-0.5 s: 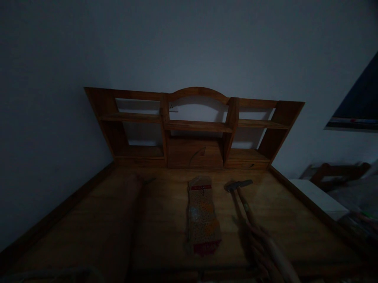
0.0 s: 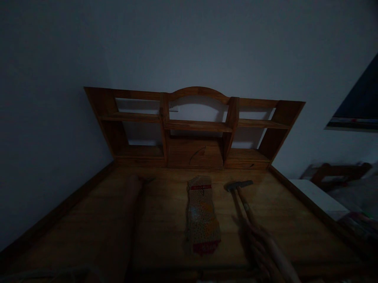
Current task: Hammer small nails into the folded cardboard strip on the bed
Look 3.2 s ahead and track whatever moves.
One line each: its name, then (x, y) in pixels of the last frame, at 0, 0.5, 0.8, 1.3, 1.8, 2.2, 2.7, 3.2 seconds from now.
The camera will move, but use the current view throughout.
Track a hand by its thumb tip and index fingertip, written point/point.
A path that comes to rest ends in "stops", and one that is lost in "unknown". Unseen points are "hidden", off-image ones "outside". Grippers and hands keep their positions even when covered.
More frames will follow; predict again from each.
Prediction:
small metal nail: hidden (152, 165) (183, 171) (189, 180) (198, 187) (201, 191) (202, 189) (205, 196)

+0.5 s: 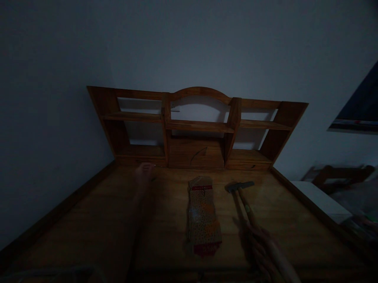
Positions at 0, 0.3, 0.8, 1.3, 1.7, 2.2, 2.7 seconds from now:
small metal nail: (154, 165) (184, 171) (191, 181) (200, 187) (203, 191) (204, 189) (206, 196)
left hand: (159, 165)/(157, 165) (181, 173)/(181, 170) (188, 179)/(189, 174) (201, 187)/(199, 184) (203, 191)/(202, 191) (204, 189)/(203, 189) (207, 195)/(206, 196)

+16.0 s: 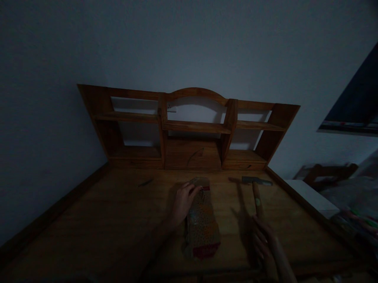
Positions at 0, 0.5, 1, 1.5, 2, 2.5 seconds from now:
left hand: (199, 188)/(199, 192) (196, 193)/(208, 190) (198, 195)/(209, 190) (199, 194)/(209, 191) (194, 192)/(205, 182) (196, 196)/(210, 189)
right hand: (256, 225)/(254, 222) (257, 230)/(254, 218) (257, 225)/(254, 219) (256, 220)/(259, 229) (256, 224)/(256, 223) (254, 221)/(258, 226)

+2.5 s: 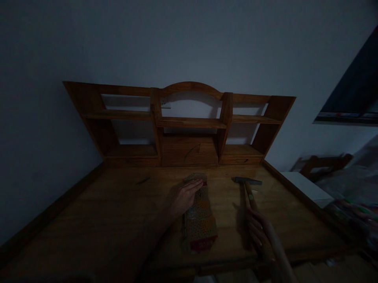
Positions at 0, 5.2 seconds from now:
right hand: (249, 214)/(253, 218) (250, 223)/(248, 211)

